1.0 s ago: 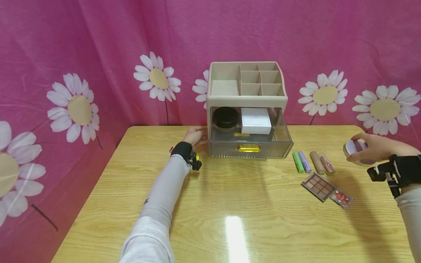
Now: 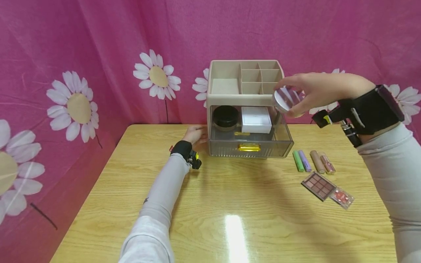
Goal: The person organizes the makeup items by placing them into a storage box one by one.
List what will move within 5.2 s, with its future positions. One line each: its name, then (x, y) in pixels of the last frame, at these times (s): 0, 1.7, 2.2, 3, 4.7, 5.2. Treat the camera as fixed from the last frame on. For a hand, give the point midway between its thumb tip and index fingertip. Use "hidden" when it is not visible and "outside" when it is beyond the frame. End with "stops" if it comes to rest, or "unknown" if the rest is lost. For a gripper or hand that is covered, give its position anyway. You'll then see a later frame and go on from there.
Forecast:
round white powder compact: (289, 100) (229, 128) (227, 132) (227, 136) stops
right hand: (279, 105) (222, 131) (226, 131) (226, 133) (223, 130) (236, 137)

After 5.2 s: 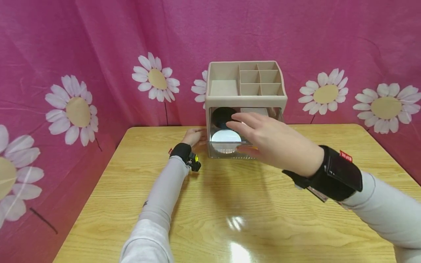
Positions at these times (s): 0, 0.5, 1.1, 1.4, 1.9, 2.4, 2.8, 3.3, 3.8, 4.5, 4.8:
clear top drawer with gold handle: (247, 134) (248, 135) (248, 135) (248, 134) (247, 128) (246, 121) (245, 117) stops
right hand: (235, 138) (245, 152) (247, 152) (247, 151) (246, 138) (246, 125) (245, 119) (245, 116) (244, 116) (240, 135) (242, 135)

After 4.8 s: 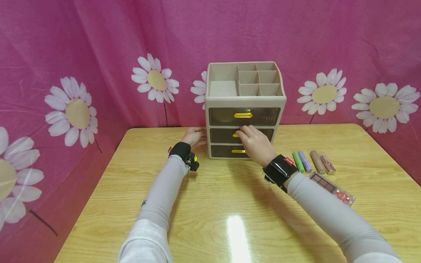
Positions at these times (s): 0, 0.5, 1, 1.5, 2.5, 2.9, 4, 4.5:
clear middle drawer with gold handle: (241, 136) (241, 136) (242, 140) (243, 147) (244, 153) stops
right hand: (241, 136) (241, 135) (242, 141) (243, 154) (242, 168) (242, 169) (303, 160) (306, 177)

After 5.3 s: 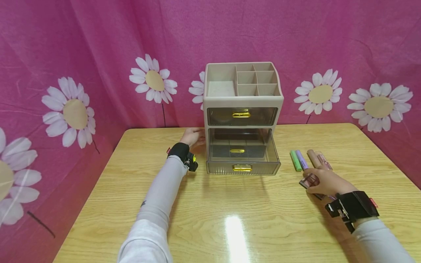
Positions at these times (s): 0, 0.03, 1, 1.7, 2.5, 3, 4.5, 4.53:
brown eyeshadow palette: (314, 184) (314, 184) (316, 163) (269, 132) (225, 144) (224, 148) stops
right hand: (302, 181) (302, 181) (304, 161) (261, 134) (222, 146) (221, 150) stops

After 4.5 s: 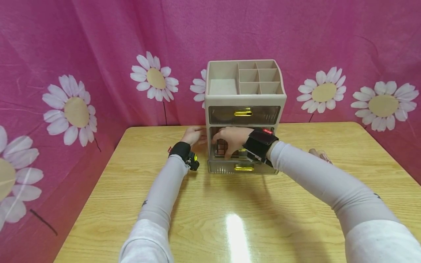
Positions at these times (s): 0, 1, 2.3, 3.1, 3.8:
small clear case of red blush: (343, 197) (343, 197) (341, 196) (341, 193) (327, 160)
right hand: (222, 151) (263, 139) (332, 186) (331, 193) (318, 160)

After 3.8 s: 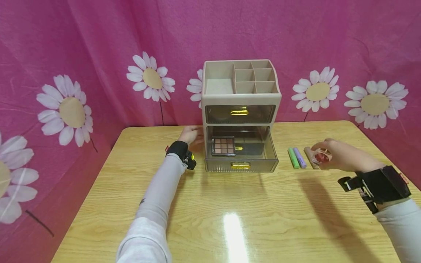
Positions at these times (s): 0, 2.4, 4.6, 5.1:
small clear case of red blush: (321, 157) (244, 147) stops
right hand: (312, 158) (246, 148) (239, 167) (241, 166)

